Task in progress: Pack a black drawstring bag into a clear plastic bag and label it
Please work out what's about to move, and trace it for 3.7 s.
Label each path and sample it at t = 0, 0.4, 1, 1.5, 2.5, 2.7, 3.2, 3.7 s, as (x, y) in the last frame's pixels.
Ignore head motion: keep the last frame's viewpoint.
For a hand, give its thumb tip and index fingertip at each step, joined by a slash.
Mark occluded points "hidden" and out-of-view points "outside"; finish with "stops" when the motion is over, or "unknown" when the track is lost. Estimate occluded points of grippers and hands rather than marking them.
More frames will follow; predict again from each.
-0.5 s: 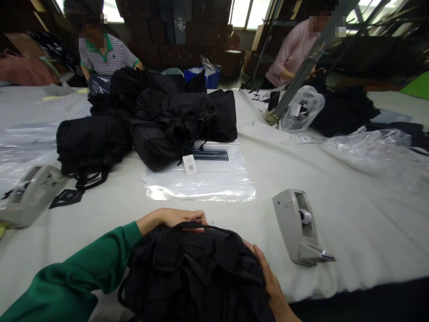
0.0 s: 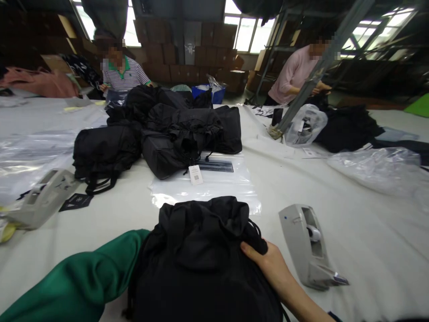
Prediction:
black drawstring bag: (202, 267) (212, 268) (214, 268) (214, 263) (211, 229) stops
right hand: (242, 241)/(245, 246) (247, 245)/(256, 261) (227, 220)/(221, 220) (231, 227)/(222, 223) (224, 200)/(222, 203) (225, 195)/(225, 194) (225, 176)/(225, 185) (222, 177)/(219, 179)

